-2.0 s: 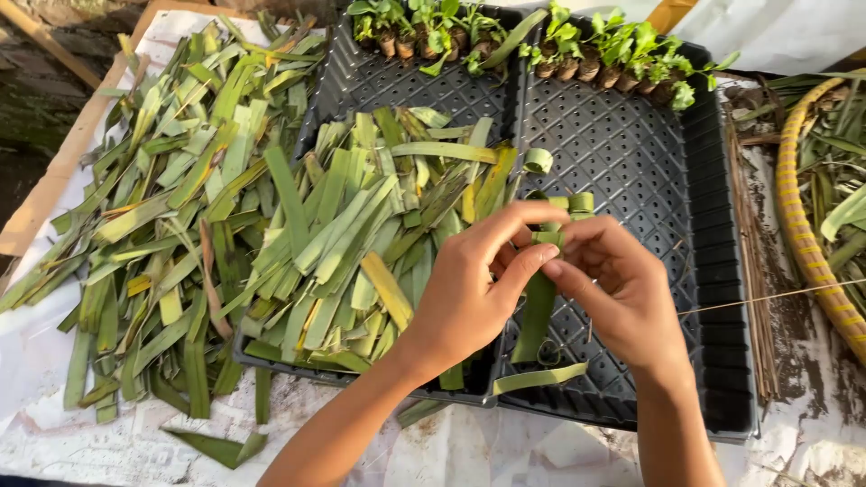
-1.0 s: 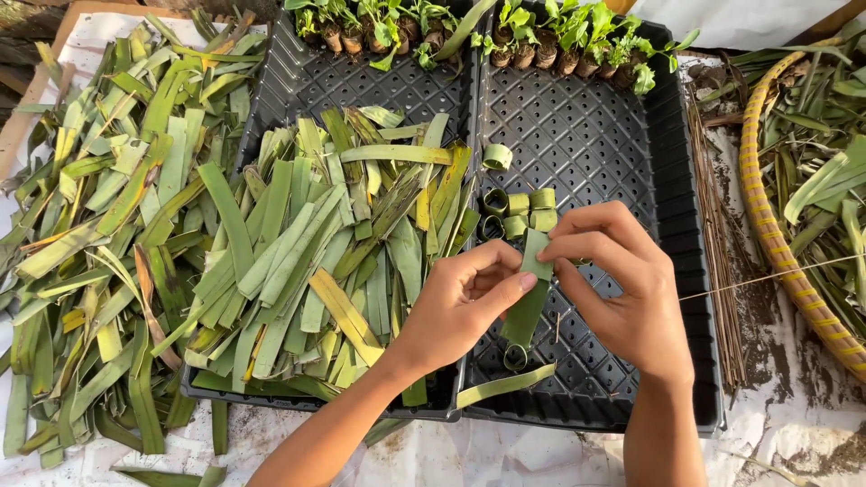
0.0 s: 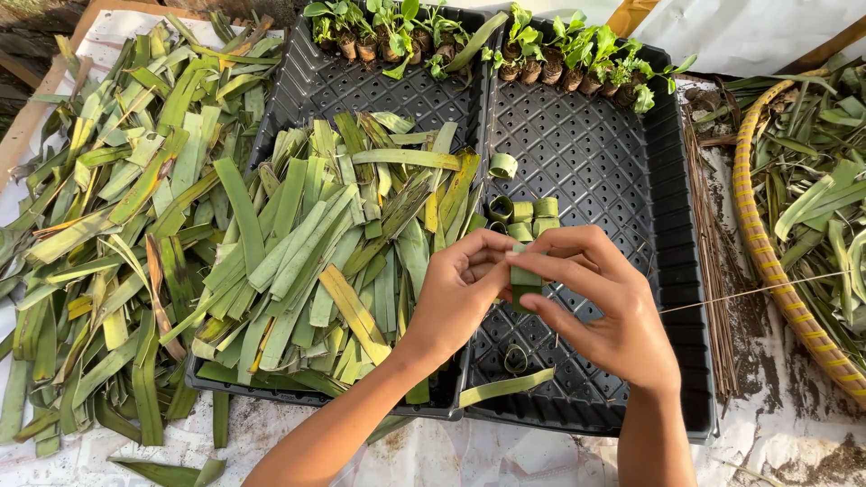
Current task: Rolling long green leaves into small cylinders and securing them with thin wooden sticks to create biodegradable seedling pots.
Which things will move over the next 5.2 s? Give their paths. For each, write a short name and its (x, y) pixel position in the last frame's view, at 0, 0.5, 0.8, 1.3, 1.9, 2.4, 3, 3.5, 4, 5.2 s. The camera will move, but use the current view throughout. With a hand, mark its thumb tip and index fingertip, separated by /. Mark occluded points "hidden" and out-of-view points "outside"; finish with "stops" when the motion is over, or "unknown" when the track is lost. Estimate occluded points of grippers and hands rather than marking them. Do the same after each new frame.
green leaf strip: (525, 276) (528, 267) (534, 268) (555, 255) (548, 261) (560, 270) (576, 283) (569, 265) (567, 268) (553, 249)
thin wooden stick: (741, 295) (741, 295) (741, 295) (741, 295) (741, 295) (741, 295) (774, 359) (701, 354) (664, 350) (692, 301)
left hand: (518, 259)/(526, 257) (517, 266)/(523, 255) (512, 260)/(529, 250) (535, 281)/(535, 259) (543, 271)/(541, 261) (550, 284)/(559, 275) (570, 295)/(570, 289) (563, 282)/(567, 273) (556, 287)/(561, 288) (534, 240)/(553, 244)
right hand: (524, 297)/(512, 258) (533, 297)/(549, 282) (536, 280)/(542, 282) (554, 266)/(562, 272) (557, 264)/(555, 284) (658, 333)/(655, 297) (630, 323)/(631, 302) (587, 294)/(577, 287) (573, 299)/(571, 318) (583, 255)/(558, 263)

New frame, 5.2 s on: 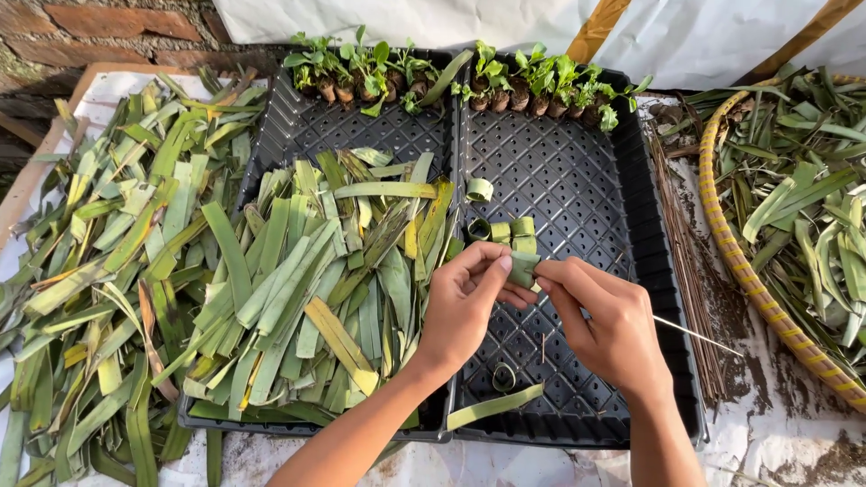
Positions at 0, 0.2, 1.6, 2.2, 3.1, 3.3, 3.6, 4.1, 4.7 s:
green leaf strip: (522, 269) (524, 274) (514, 297) (512, 298) (520, 293) (507, 290) (516, 306) (496, 282) (517, 296)
thin wooden stick: (636, 311) (642, 318) (623, 335) (622, 331) (604, 307) (616, 314) (658, 349) (588, 363) (590, 335)
left hand: (505, 261)/(524, 264) (507, 264)/(523, 265) (512, 311)/(523, 298) (508, 308)/(521, 298) (521, 310)/(529, 308) (504, 299)/(510, 300) (520, 319)/(514, 324) (493, 298)/(486, 304) (505, 305)/(518, 296)
right hand: (550, 273)/(527, 282) (550, 275)/(528, 287) (531, 309)/(537, 316) (524, 304)/(527, 313) (534, 304)/(535, 309) (536, 299)/(528, 301) (547, 325)/(548, 321) (511, 356)/(518, 364) (537, 314)/(526, 312)

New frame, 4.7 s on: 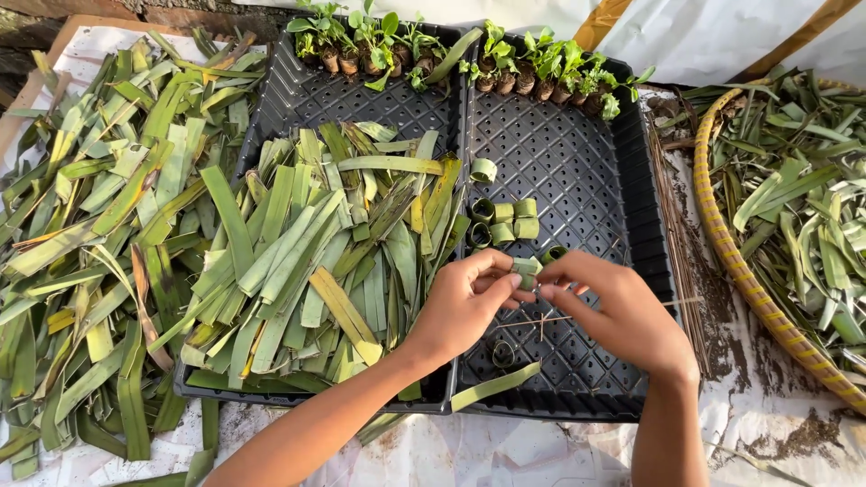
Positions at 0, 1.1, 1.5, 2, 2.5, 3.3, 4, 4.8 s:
green leaf strip: hidden hidden hidden hidden hidden (406, 298) (446, 297) (538, 333)
pale green leaf strip: hidden hidden hidden (402, 248) (404, 254) (425, 238) (410, 267) (410, 267)
left hand: (515, 281)/(526, 273) (402, 338)/(405, 284) (383, 322)/(387, 263) (370, 317)/(362, 301) (400, 331)/(369, 301) (388, 322)/(387, 315) (421, 333)/(430, 340) (541, 325)/(550, 326)
right hand: (546, 291)/(534, 288) (437, 321)/(430, 283) (414, 307)/(424, 271) (386, 304)/(396, 291) (387, 300)/(389, 299) (424, 258)/(424, 279) (476, 302)/(468, 231) (579, 295)/(568, 291)

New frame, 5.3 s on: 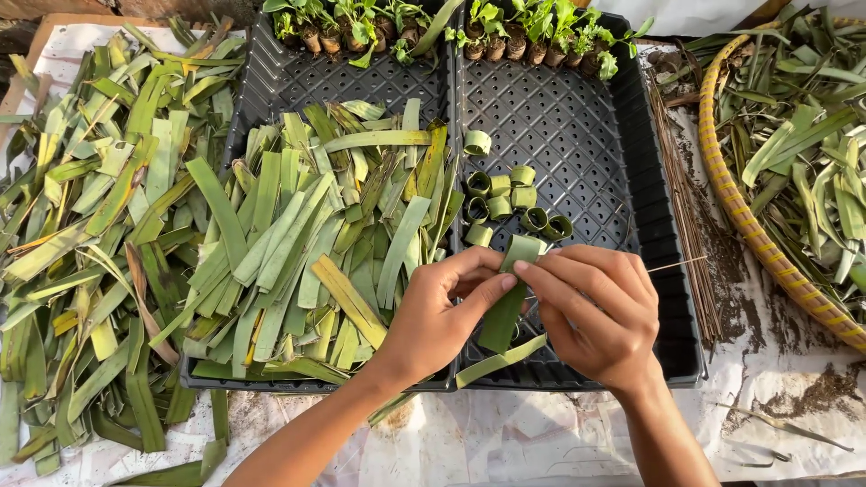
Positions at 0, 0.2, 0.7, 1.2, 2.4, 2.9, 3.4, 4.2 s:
thin wooden stick: (649, 271) (649, 271) (649, 271) (649, 271) (649, 271) (649, 271) (610, 268) (613, 317)
green leaf strip: (509, 291) (518, 284) (504, 273) (500, 278) (531, 262) (509, 257) (495, 250) (507, 240)
left hand: (513, 276)/(526, 277) (506, 281)/(526, 276) (486, 267)/(508, 241) (487, 271)/(508, 243) (523, 288)/(522, 275) (502, 270)/(511, 256) (488, 262)/(494, 251) (500, 258)/(502, 246)
right hand: (545, 270)/(521, 271) (540, 271)/(532, 243) (506, 292)/(500, 271) (496, 321)/(516, 278) (527, 269)/(543, 289) (522, 306)/(515, 293) (513, 287)/(511, 291) (526, 265)/(518, 268)

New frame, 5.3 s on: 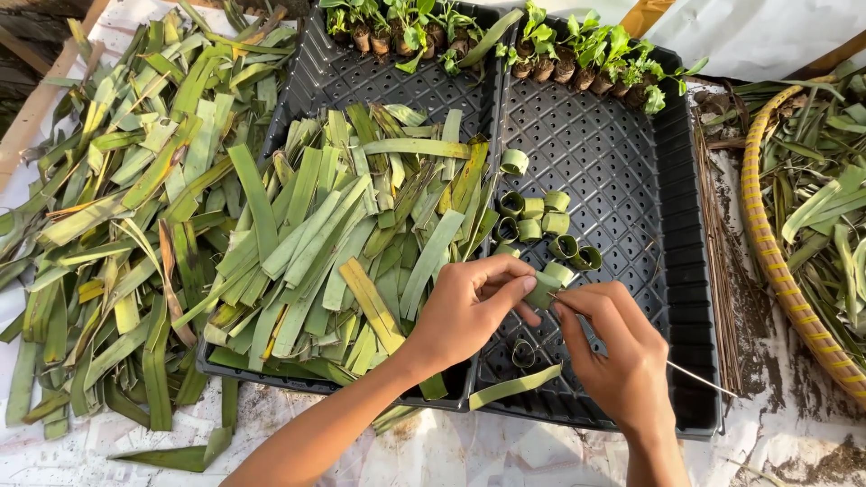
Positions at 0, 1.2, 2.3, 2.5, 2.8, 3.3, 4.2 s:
thin wooden stick: (649, 353) (622, 365) (604, 341) (604, 348) (598, 346) hidden hidden
green leaf strip: (541, 289) (534, 294) (534, 284) (532, 282) (535, 290) (548, 302) (550, 314)
left hand: (534, 284)/(544, 294) (530, 284)/(536, 303) (535, 298)/(536, 287) (532, 293)/(531, 293) (534, 302)/(536, 306) (545, 311)/(553, 319) (548, 329)/(525, 347)
right hand: (564, 306)/(559, 301) (562, 307)/(552, 308) (547, 300)/(544, 309) (544, 305)/(539, 307) (547, 312)/(543, 320) (559, 319)/(575, 334) (577, 339)/(565, 339)

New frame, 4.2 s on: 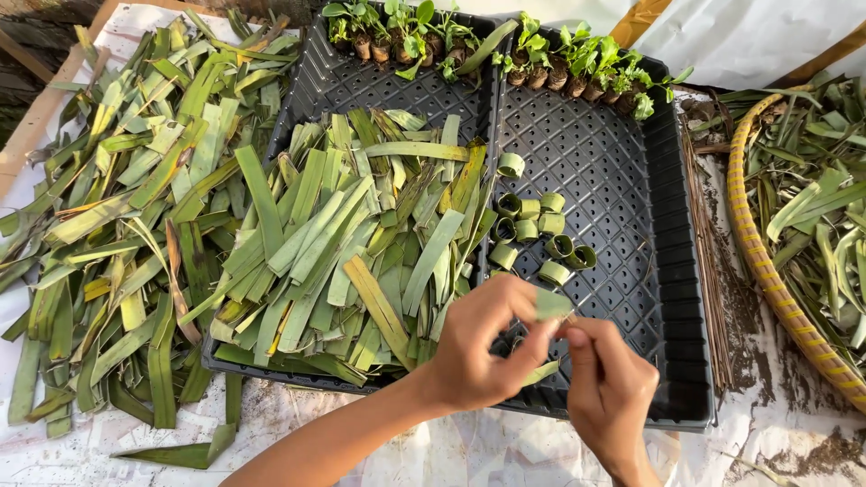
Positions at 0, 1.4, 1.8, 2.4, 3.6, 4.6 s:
green leaf strip: (552, 306) (530, 286) (552, 311) (501, 284) (501, 284) hidden
pale green leaf strip: (430, 260) (430, 260) (430, 260) (430, 260) hidden (534, 294)
left hand: (551, 320)/(529, 338) (528, 292)/(525, 277) (544, 308)/(548, 306) (445, 290)/(472, 284) (361, 315)/(371, 297) (526, 307)/(526, 302)
right hand: (577, 334)/(566, 334) (583, 330)/(579, 320) (537, 334)/(543, 281) (539, 298)/(535, 257) (390, 294)/(406, 289) (558, 292)/(545, 303)

